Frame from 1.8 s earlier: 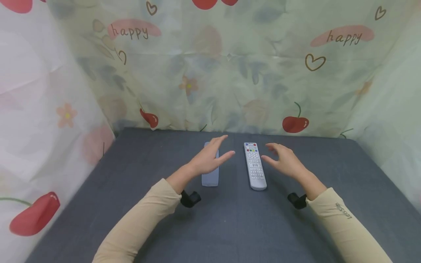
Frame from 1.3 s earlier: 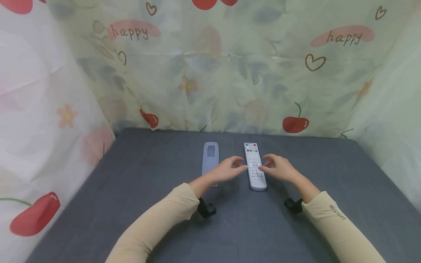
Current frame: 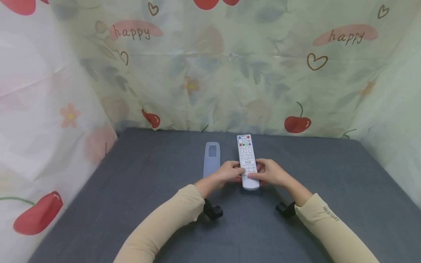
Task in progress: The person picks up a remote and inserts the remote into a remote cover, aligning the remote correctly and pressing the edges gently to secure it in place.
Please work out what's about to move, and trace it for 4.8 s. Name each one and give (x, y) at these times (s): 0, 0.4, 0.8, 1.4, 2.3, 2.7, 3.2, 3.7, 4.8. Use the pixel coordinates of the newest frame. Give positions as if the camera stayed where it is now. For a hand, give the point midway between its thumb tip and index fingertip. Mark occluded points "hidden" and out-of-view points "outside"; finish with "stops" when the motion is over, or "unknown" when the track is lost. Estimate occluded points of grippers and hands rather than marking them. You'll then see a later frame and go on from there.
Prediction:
white remote control: (247, 161) (241, 154) (236, 151) (230, 153) (231, 155) (233, 153) (229, 152) (233, 165) (231, 157)
left hand: (242, 165) (236, 158) (230, 154) (224, 154) (224, 155) (225, 154) (226, 153) (226, 155) (224, 152)
right hand: (249, 167) (243, 162) (239, 161) (234, 160) (235, 161) (236, 159) (238, 154) (238, 155) (235, 152)

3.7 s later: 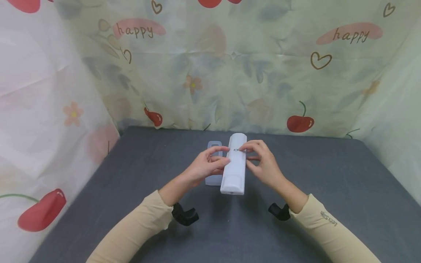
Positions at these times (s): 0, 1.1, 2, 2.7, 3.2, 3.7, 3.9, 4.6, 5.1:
white remote control: (236, 164) (233, 156) (236, 157) (237, 156) (240, 155) (242, 150) stops
translucent silicone remote cover: (214, 161) (214, 161) (214, 161) (219, 163) (220, 174) (223, 179) (224, 180) (225, 183) (225, 183)
left hand: (228, 154) (226, 150) (210, 152) (210, 156) (213, 161) (214, 167) stops
right hand: (241, 154) (238, 151) (240, 153) (242, 153) (244, 152) (247, 148) (249, 146) (251, 147) (248, 150)

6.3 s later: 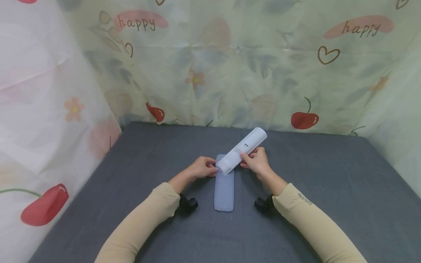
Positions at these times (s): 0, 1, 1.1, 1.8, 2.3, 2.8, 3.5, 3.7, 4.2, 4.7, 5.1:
white remote control: (242, 150) (238, 148) (238, 148) (235, 148) (231, 149) (230, 150) (231, 148) (232, 144) (237, 135) stops
translucent silicone remote cover: (224, 183) (225, 183) (225, 183) (225, 183) (224, 183) (223, 183) (226, 183) (228, 180) (234, 175) (236, 176) (232, 178)
left hand: (217, 165) (217, 160) (217, 160) (218, 159) (218, 158) (219, 156) (223, 158) (224, 155) (229, 148) (228, 146) (226, 145)
right hand: (245, 152) (242, 148) (241, 147) (239, 147) (236, 146) (234, 146) (235, 143) (236, 139) (241, 132) stops

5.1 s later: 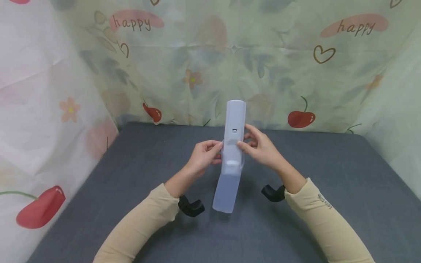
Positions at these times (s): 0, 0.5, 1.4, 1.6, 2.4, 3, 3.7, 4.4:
white remote control: (234, 137) (233, 137) (228, 131) (229, 131) (233, 133) (240, 134) (236, 138) (233, 140)
translucent silicone remote cover: (230, 178) (233, 173) (232, 168) (234, 168) (230, 167) (233, 166) (231, 169) (233, 170)
left hand: (223, 145) (227, 140) (222, 132) (224, 132) (228, 133) (225, 136) (224, 142) (227, 136)
right hand: (238, 134) (238, 133) (239, 148) (240, 146) (240, 137) (243, 132) (239, 135) (236, 137)

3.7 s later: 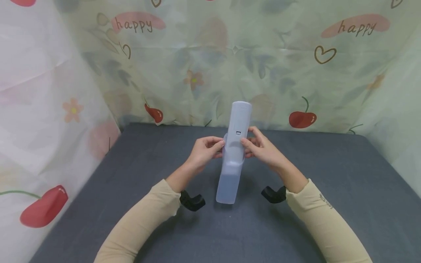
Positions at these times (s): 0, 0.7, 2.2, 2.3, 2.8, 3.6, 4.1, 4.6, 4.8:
left hand: (225, 142) (228, 137) (231, 135) (228, 133) (227, 143) (229, 141) (226, 138) stops
right hand: (240, 135) (237, 137) (241, 131) (242, 130) (243, 129) (239, 133) (239, 146) (241, 143) (240, 143)

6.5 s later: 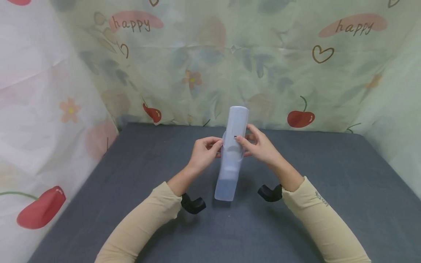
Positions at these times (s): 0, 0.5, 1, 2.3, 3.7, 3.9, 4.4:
left hand: (224, 141) (229, 143) (228, 140) (234, 147) (224, 140) stops
right hand: (236, 131) (233, 134) (239, 146) (239, 131) (237, 130) (237, 129) (238, 140)

